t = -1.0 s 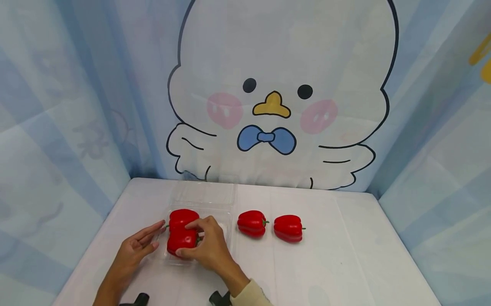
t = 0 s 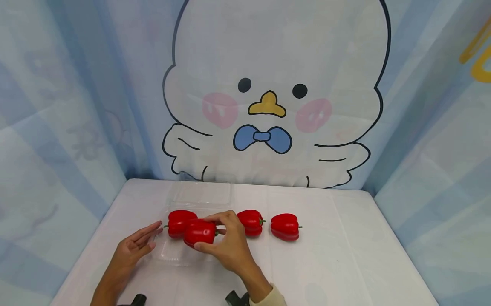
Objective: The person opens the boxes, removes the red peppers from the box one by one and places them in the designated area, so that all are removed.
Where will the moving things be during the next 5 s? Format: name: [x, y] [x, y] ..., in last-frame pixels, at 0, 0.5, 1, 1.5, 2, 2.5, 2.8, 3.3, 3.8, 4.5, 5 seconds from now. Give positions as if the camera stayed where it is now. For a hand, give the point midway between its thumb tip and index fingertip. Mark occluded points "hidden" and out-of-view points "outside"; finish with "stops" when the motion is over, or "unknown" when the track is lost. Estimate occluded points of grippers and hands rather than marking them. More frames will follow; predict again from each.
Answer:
red bell pepper: [199, 233] [218, 233] [234, 235] [244, 243] [247, 251] stops
right hand: [201, 229] [219, 229] [236, 232] [247, 238] [249, 246] [248, 247] [247, 245] [244, 234] [230, 226] [210, 222] [197, 223]

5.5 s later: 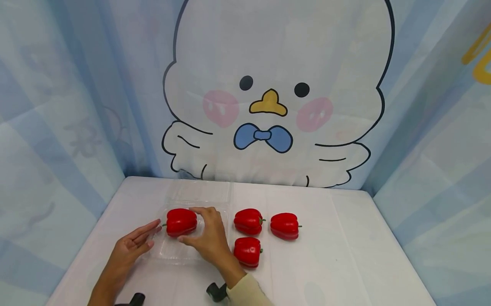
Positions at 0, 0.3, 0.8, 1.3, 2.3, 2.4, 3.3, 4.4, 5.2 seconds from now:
red bell pepper: [181, 222] [181, 222] [180, 221] [180, 221] [184, 221] [185, 221] [195, 226] [209, 230] [215, 230]
right hand: [187, 221] [181, 219] [175, 218] [175, 219] [180, 218] [180, 218] [190, 224] [205, 227] [211, 226]

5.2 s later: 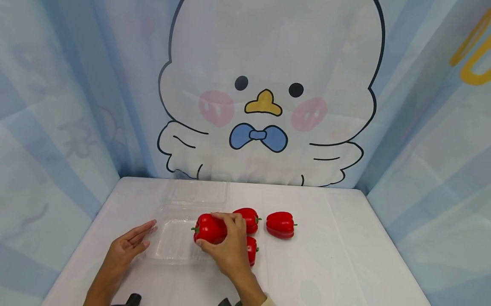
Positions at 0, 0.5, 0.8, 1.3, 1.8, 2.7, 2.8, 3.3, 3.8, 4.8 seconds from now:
red bell pepper: [211, 229] [222, 227] [230, 226] [240, 226] [249, 227] [262, 230] [264, 230] [276, 233] [285, 240] [288, 252]
right hand: [207, 225] [218, 223] [225, 221] [236, 222] [246, 223] [258, 224] [260, 225] [272, 227] [283, 234] [284, 245]

